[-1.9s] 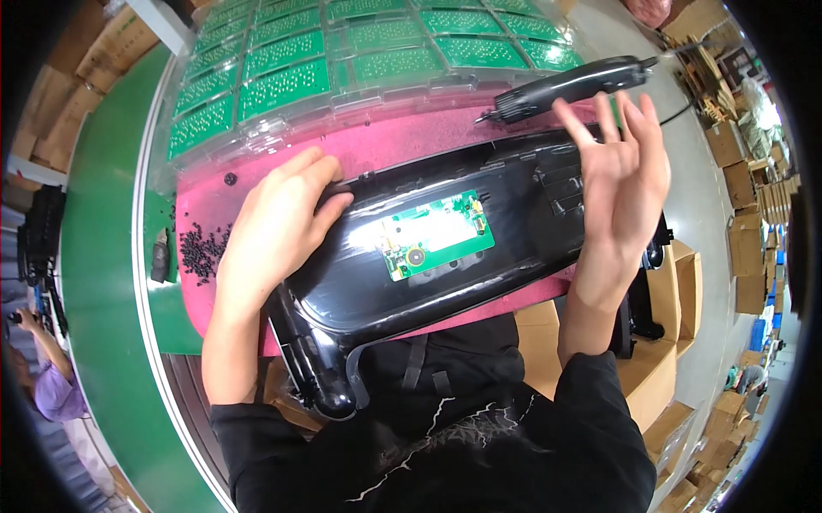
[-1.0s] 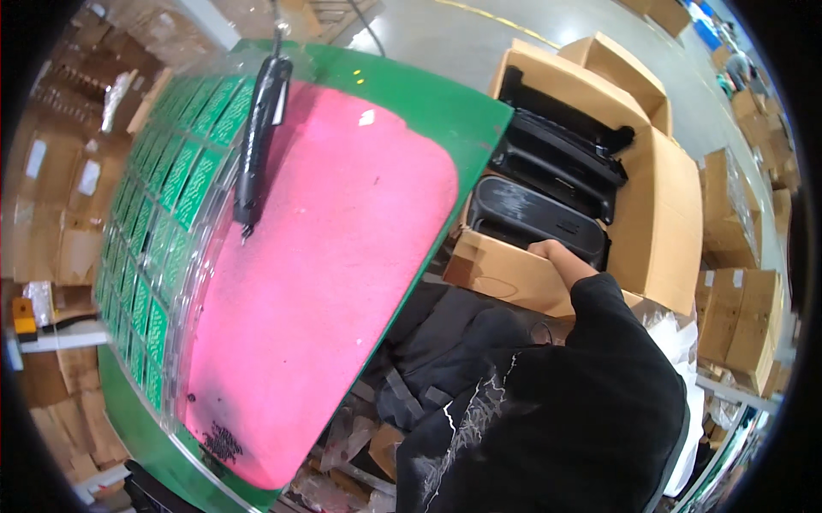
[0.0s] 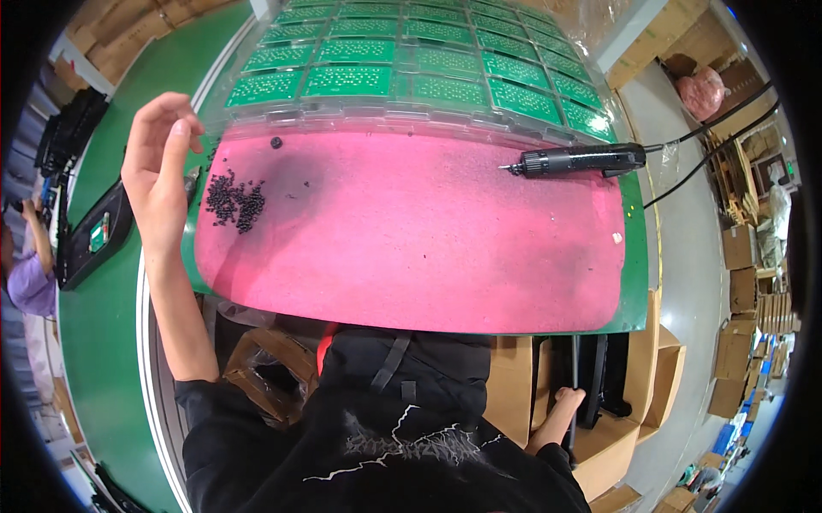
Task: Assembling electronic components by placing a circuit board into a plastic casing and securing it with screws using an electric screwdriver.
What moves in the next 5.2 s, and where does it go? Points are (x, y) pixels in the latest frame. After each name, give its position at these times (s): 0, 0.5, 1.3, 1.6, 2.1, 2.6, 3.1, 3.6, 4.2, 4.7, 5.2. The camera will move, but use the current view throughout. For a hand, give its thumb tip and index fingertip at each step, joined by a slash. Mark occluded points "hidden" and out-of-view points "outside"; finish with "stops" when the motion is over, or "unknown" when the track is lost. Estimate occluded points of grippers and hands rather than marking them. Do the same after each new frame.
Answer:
black plastic casing: (563, 374) (730, 322) (488, 274) (467, 257) (435, 236) stops
green circuit board: (524, 101) (524, 101) (518, 103) (521, 100) (483, 156) (461, 211) (440, 283) (432, 235) (427, 233) (426, 203) (426, 203)
black electric screwdriver: (578, 160) (578, 160) (578, 160) (578, 160) (578, 160) (578, 160) (578, 160) (578, 160) (578, 160) (578, 160) (564, 136)
left hand: (180, 120)/(187, 101) (385, 127)/(400, 117) (401, 204)/(412, 187) (373, 176)/(388, 160) (403, 180)/(417, 144) (398, 238)/(416, 154) (374, 286)/(417, 218) (377, 250)/(403, 192) (372, 251)/(396, 195) (331, 142)/(332, 126) (298, 163)/(300, 155)
right hand: (577, 385)/(571, 385) (688, 349)/(694, 351) (523, 100)/(520, 78) (528, 84)/(521, 74) (472, 185)/(443, 151) (474, 223)/(509, 144) (493, 295)/(496, 247) (476, 254)/(481, 201) (470, 254)/(472, 201) (511, 218)/(532, 159) (583, 115)/(602, 102)

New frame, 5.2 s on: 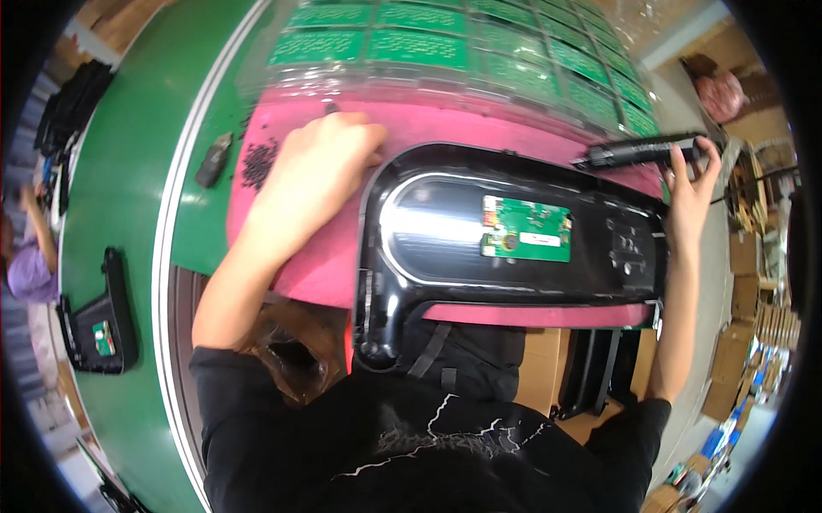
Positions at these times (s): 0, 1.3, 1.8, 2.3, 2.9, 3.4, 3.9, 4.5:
black electric screwdriver: (642, 151) (664, 224) (682, 194) (678, 177) (650, 219) (646, 208) (640, 194) (638, 142)
pinch of small black screws: hidden (534, 221) (509, 199) (508, 200) (507, 201) (515, 188) hidden hidden
left hand: (369, 155)/(371, 144) (520, 221)/(532, 202) (506, 208)/(506, 195) (482, 209)/(493, 202) (507, 213)/(505, 190) (503, 190)/(503, 170) (483, 168)/(503, 151) (483, 155)/(482, 144)
right hand: (677, 147)/(693, 136) (743, 229)/(722, 160) (703, 175)/(676, 132) (662, 153)/(646, 126) (733, 228)/(718, 168) (723, 221)/(702, 148) (697, 168)/(669, 124) (652, 150)/(611, 65)

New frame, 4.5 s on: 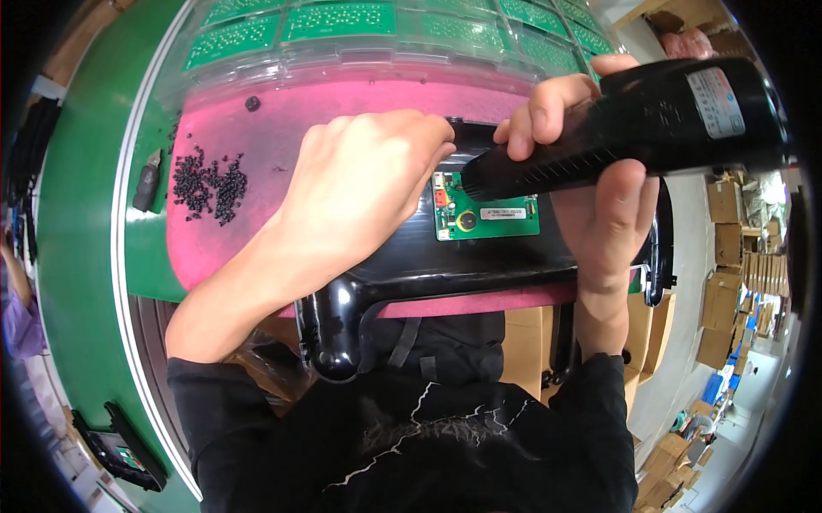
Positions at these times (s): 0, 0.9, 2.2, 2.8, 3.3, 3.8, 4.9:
black electric screwdriver: (623, 128) (609, 125) (641, 193) (628, 194) (627, 219) (643, 218) (677, 206)
left hand: (432, 152)/(430, 138) (424, 161)/(422, 151) (465, 198)/(464, 180) (457, 186)/(458, 167) (450, 156)/(430, 155) (451, 213)/(441, 191) (483, 213)/(443, 129)
right hand: (655, 179)/(592, 37) (602, 215)/(525, 31) (736, 314)/(733, 115) (681, 339)/(640, 90) (610, 358)/(545, 168) (677, 353)/(679, 124) (751, 274)/(699, 153)

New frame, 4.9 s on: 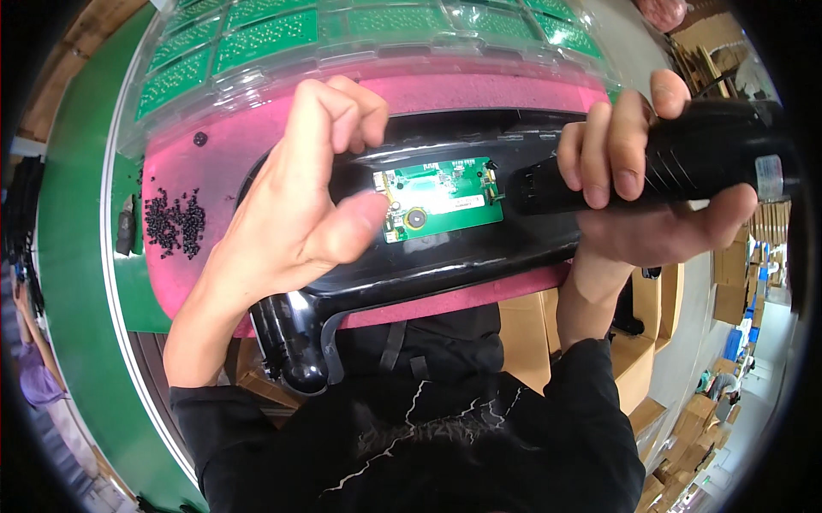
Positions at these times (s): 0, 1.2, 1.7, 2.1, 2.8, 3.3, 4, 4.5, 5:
black plastic casing: (452, 218) (452, 218) (456, 225) (463, 223) (533, 245) (187, 315) (66, 331) (99, 430) (99, 430)
black plastic casing: hidden hidden hidden hidden hidden (529, 313) (546, 297) (672, 298) (650, 282)
green circuit board: (439, 200) (439, 200) (439, 200) (443, 219) (495, 257) (164, 332) (72, 345) (107, 440) (107, 440)
black electric screwdriver: (655, 164) (635, 158) (635, 148) outside (613, 126) stops
left hand: (403, 212)/(349, 131) (308, 123)/(318, 95) (344, 144)/(313, 132) (357, 164)/(325, 150) (311, 198)/(323, 172) (80, 343)/(33, 321) (59, 347)/(61, 334) (246, 149)/(296, 117) (569, 237)/(562, 214)
right hand: (758, 240)/(664, 90) (741, 273)/(615, 148) (759, 190)/(689, 73) outside (713, 275)/(723, 273) (526, 316)/(540, 311) (561, 300)/(561, 300) (708, 329)/(706, 319) (699, 289)/(696, 276)

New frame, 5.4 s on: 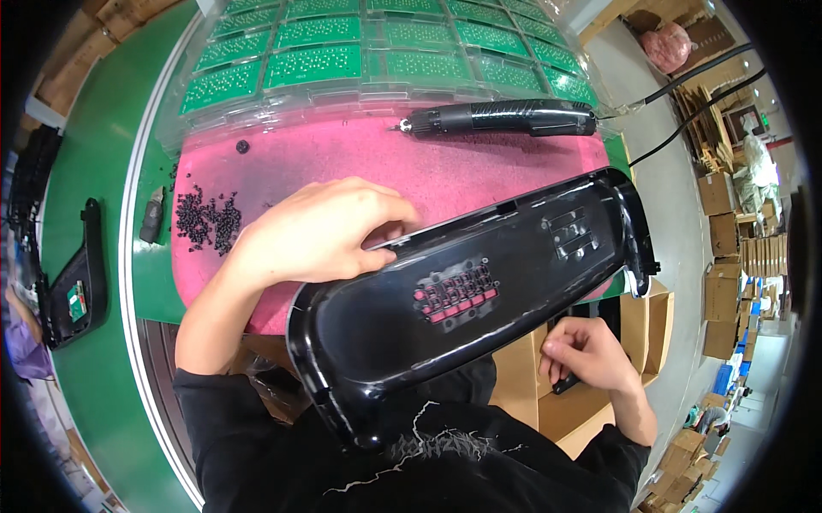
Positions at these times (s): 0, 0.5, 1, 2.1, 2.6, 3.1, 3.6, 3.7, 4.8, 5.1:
black plastic casing: (473, 289) (459, 238) (378, 212) stops
green circuit board: hidden (488, 74) (454, 82) (420, 220) (412, 219) (411, 215) (388, 199) (388, 198) (370, 190) (370, 190)
black electric screwdriver: (501, 119) (501, 119) (501, 119) (501, 119) (501, 119) (501, 119) (419, 79) (410, 65) (380, 61) (355, 76)
left hand: (394, 261)/(411, 222) (373, 172)/(362, 153) (376, 131)/(381, 44) (358, 250)/(378, 185) (352, 252)/(370, 185) (348, 247)/(366, 180) (343, 240)/(347, 160) (345, 238)/(347, 159) (305, 152)/(331, 168) (324, 196)/(333, 198)
right hand: (553, 340)/(551, 343) (491, 78)/(497, 59) (482, 53)/(471, 49) (473, 247)/(470, 181) (465, 237)/(458, 177) (461, 232)/(455, 170) (502, 36)/(505, 32) (471, 17)/(477, 16) outside (509, 48)/(415, 31)

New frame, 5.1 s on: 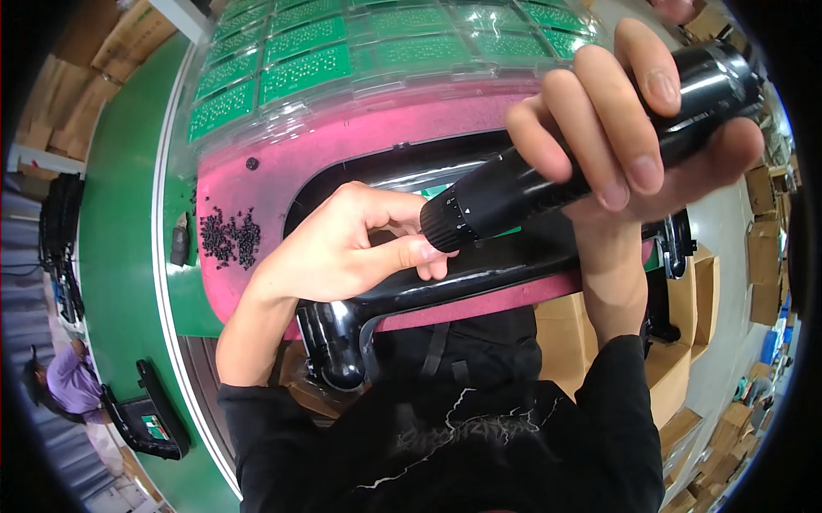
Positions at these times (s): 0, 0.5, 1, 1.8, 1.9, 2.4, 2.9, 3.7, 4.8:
black electric screwdriver: (584, 151) (589, 135) (602, 162) (611, 180) (615, 186) (595, 190) (621, 135) (610, 133) (597, 198)
pinch of small black screws: hidden hidden (432, 210) (433, 198) (439, 205) (431, 204) hidden hidden (466, 204)
left hand: (444, 257)/(447, 249) (424, 205)/(435, 189) (450, 223)/(447, 220) (428, 211)/(427, 199) (430, 214)/(431, 196) (431, 216)/(432, 203) (429, 213)/(428, 205) (434, 224)/(441, 219) (437, 230)/(430, 214)
right hand: (761, 175)/(683, 99) (775, 207)/(654, 20) (760, 160)/(687, 68) (765, 186)/(724, 125) (761, 206)/(726, 145) (747, 241)/(721, 186) (716, 146)/(626, 76) (676, 128)/(580, 83) unknown

